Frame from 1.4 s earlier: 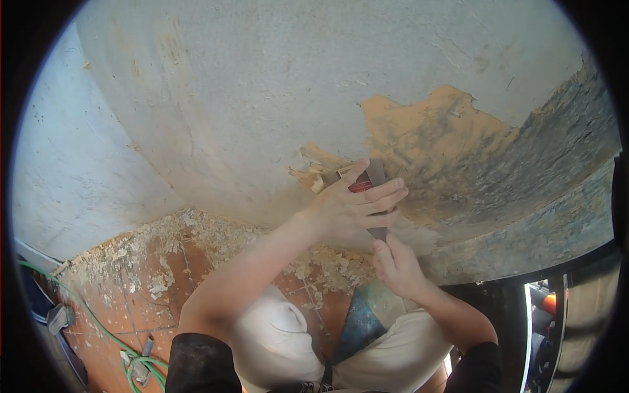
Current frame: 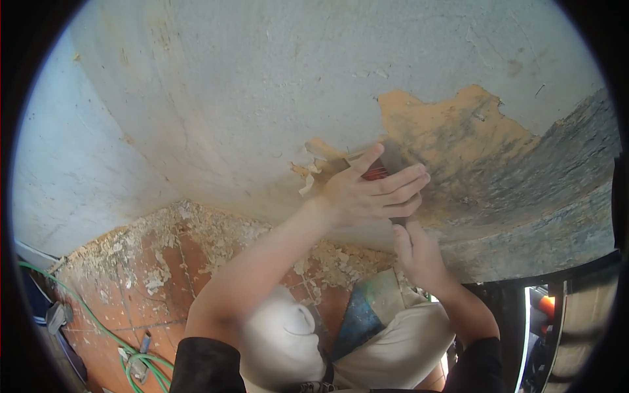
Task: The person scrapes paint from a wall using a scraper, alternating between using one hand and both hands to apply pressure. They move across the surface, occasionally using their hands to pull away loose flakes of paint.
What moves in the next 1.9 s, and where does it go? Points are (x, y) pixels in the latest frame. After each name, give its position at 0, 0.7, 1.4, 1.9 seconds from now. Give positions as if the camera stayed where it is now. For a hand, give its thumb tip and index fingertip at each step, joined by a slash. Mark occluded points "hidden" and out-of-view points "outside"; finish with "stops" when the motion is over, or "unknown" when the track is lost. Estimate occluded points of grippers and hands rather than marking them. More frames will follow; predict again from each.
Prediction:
metal paint scraper with red label: (380, 181) (361, 174) (334, 169) (364, 189)
left hand: (398, 196)/(407, 196) (397, 188)/(402, 181) (371, 188)/(386, 176) (380, 209)/(396, 198)
right hand: (393, 233)/(395, 225) (386, 226)/(389, 212) (374, 224)/(380, 219) (378, 237)/(382, 226)

